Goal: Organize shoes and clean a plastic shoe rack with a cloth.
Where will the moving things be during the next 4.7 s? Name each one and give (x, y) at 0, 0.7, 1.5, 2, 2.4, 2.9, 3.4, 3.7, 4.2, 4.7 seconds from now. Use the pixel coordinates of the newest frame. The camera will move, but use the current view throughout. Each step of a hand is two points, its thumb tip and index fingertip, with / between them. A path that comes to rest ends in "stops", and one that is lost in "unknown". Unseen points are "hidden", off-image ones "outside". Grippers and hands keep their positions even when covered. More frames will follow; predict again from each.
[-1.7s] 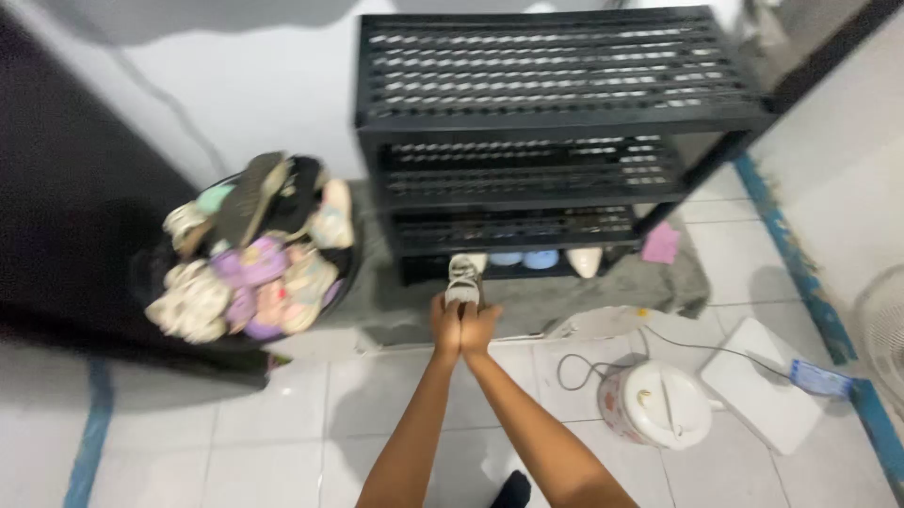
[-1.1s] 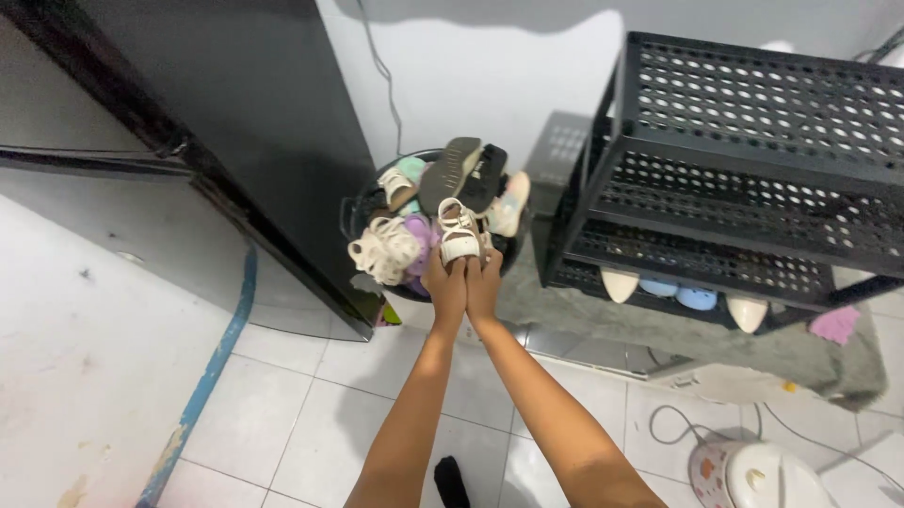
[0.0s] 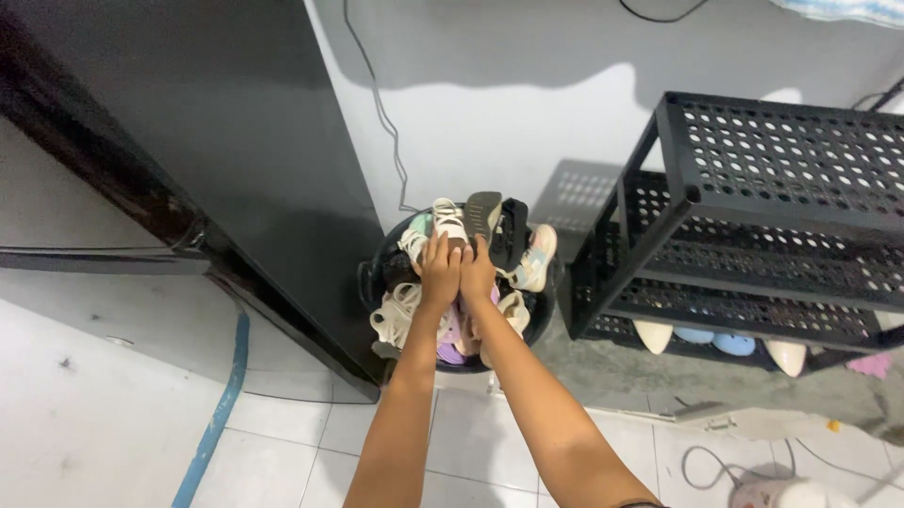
blue clog: (733, 343) (733, 343) (733, 343) (715, 347) (720, 351) (724, 354) (638, 342) (563, 304) (529, 302) (546, 312)
left hand: (457, 250)/(445, 232) (600, 328)/(595, 308) (690, 349)/(688, 336) (702, 343)/(688, 326) (710, 348)/(694, 333) (694, 351)/(678, 349) (612, 343)/(595, 337) (551, 314)/(529, 297) (535, 323)/(522, 308) (634, 360)/(629, 353)
right hand: (468, 245)/(478, 232) (616, 318)/(615, 321) (695, 352)/(721, 333) (683, 348)/(698, 333) (683, 360)/(695, 342) (692, 377)/(702, 372) (621, 358)/(641, 341) (557, 319)/(558, 304) (535, 320)/(528, 310) (638, 361)/(624, 352)

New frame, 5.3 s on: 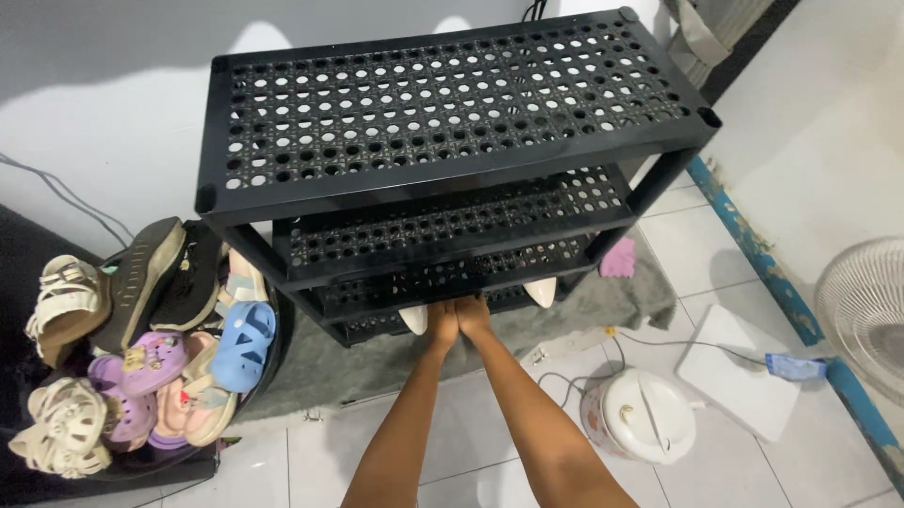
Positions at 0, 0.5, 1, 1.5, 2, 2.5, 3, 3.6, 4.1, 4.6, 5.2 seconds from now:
blue clog: hidden hidden (474, 293) (439, 314) (288, 317) (229, 294) (198, 326) (208, 318) stops
cream pointed heeled mule: (414, 319) (414, 319) (414, 319) (414, 319) (414, 319) (414, 319) (414, 319) (432, 308) (444, 322) (404, 343) (212, 371)
left hand: (452, 289)/(451, 285) (455, 290)/(443, 277) (462, 297)/(446, 294) (426, 323)/(434, 337) (290, 339)/(277, 335) (232, 326)/(205, 306) (239, 351)/(233, 327) (426, 307)/(413, 295) (436, 301)/(435, 298) (396, 347)/(394, 348) (206, 419)/(186, 410)
right hand: (454, 304)/(455, 296) (455, 292)/(470, 282) (468, 302)/(480, 298) (436, 331)/(463, 334) (293, 345)/(305, 326) (230, 333)/(253, 306) (283, 333)/(300, 311) (427, 318)/(448, 295) (430, 304)/(439, 299) (404, 350)/(407, 356) (243, 427)/(257, 414)

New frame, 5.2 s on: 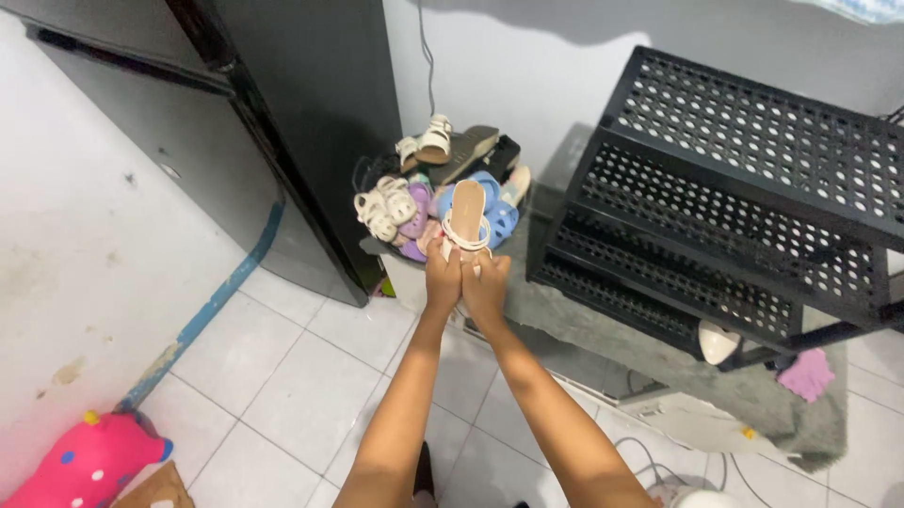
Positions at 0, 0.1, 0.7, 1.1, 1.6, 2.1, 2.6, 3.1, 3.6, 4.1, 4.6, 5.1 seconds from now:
cream pointed heeled mule: (465, 226) (453, 213) (451, 160) (440, 156) (441, 180) stops
cream pointed heeled mule: (718, 343) (718, 343) (718, 343) (718, 343) (718, 343) (718, 343) (704, 347) (684, 353) (560, 334) (464, 224) (385, 155) (380, 153)
left hand: (455, 245)/(442, 235) (443, 230)/(430, 221) (439, 174)/(440, 168) (428, 182)/(420, 165) (545, 260)/(547, 244) (667, 333)/(660, 327) (691, 349)/(693, 331) (667, 361)/(669, 356) (552, 315)/(546, 321) (460, 224)/(456, 207) (402, 173)/(398, 164) (407, 175)/(387, 158)
right hand: (467, 263)/(475, 263) (453, 250)/(459, 248) (444, 179)/(452, 175) (439, 185)/(445, 180) (566, 267)/(571, 264) (670, 346)/(683, 347) (679, 355)/(691, 352) (675, 350)/(676, 352) (559, 325)/(553, 327) (472, 229)/(490, 222) (399, 177)/(404, 161) (409, 175)/(408, 158)

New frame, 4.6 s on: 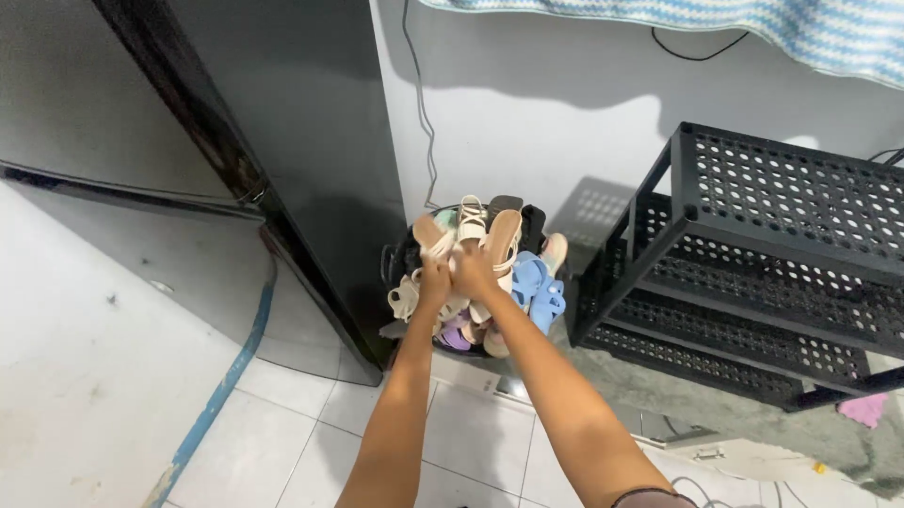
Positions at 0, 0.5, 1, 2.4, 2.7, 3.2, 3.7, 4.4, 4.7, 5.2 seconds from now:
cream pointed heeled mule: (436, 251) (438, 255) (445, 276) stops
pink cleaning cloth: (863, 409) (863, 409) (863, 409) (849, 415) (826, 401) (819, 390) outside (896, 502) (774, 480) (714, 410)
black spray bottle: (802, 393) (802, 393) (802, 393) (802, 393) (802, 393) (824, 405) outside outside (840, 438) (786, 392)
left hand: (445, 261)/(436, 250) (456, 265)/(429, 248) (649, 353)/(643, 330) (843, 427)/(837, 420) (815, 402)/(810, 403) (818, 406)/(819, 388) outside (902, 437)/(890, 439) (779, 428)/(762, 409) (724, 394)/(709, 369)
right hand: (448, 269)/(450, 251) (467, 270)/(464, 252) (662, 356)/(666, 339) (848, 432)/(864, 430) (850, 436)/(858, 431) (815, 400)/(839, 394) outside outside outside/(878, 403) (891, 367)/(811, 379)

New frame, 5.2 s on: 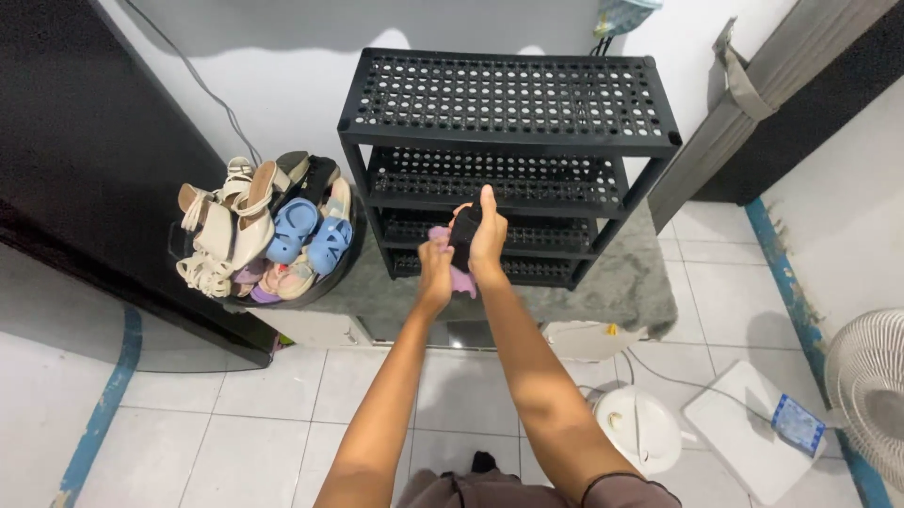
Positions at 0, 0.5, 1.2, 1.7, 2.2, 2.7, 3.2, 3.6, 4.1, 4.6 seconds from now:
pink cleaning cloth: (452, 264) (412, 189) (443, 180) (529, 172) (575, 172) (585, 173) (568, 170) (525, 168) (432, 182) (424, 189)
black spray bottle: (465, 230) (357, 119) (325, 91) (497, 120) (570, 115) (587, 119) (569, 117) (484, 116) (376, 129) (391, 142)
left hand: (448, 248)/(446, 234) (424, 201)/(420, 185) (441, 197)/(452, 186) (533, 191)/(538, 180) (589, 187)/(593, 179) (600, 186)/(602, 180) (585, 181)/(581, 176) (517, 166)/(533, 183) (425, 182)/(449, 199) (418, 190)/(444, 208)
right hand: (493, 188)/(459, 214) (436, 143)/(431, 163) (464, 162)/(447, 177) (572, 171)/(548, 182) (620, 164)/(590, 176) (631, 166)/(603, 176) (615, 166)/(586, 174) (532, 168)/(523, 182) (437, 180)/(435, 193) (430, 191)/(431, 217)

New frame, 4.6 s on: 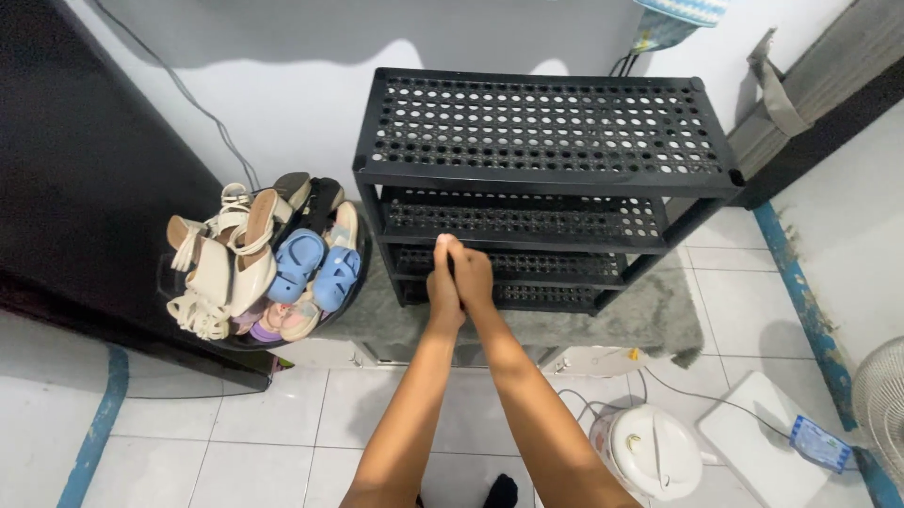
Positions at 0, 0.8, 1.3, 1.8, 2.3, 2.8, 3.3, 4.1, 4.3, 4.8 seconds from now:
pink cleaning cloth: (445, 238) (691, 199) (640, 231) (583, 263) (539, 288) (645, 273) (663, 246) (737, 176) (666, 170) (487, 161)
black spray bottle: (452, 265) (687, 235) (640, 266) (437, 318) (565, 329) (663, 283) (658, 289) (650, 298) stops
left hand: (439, 242)/(467, 259) (686, 204)/(692, 232) (635, 235)/(647, 250) (429, 294)/(448, 316) (556, 295)/(536, 287) (651, 288)/(649, 275) (657, 253)/(658, 233) (755, 177)/(729, 165) (665, 176)/(616, 179) (398, 137)/(378, 117)
right hand: (451, 240)/(451, 266) (708, 207)/(671, 221) (656, 239)/(625, 249) (442, 294)/(437, 311) (580, 290)/(578, 288) (656, 274)/(664, 276) (646, 272)/(654, 259) (751, 145)/(742, 141) (696, 129)/(699, 130) (457, 149)/(490, 107)

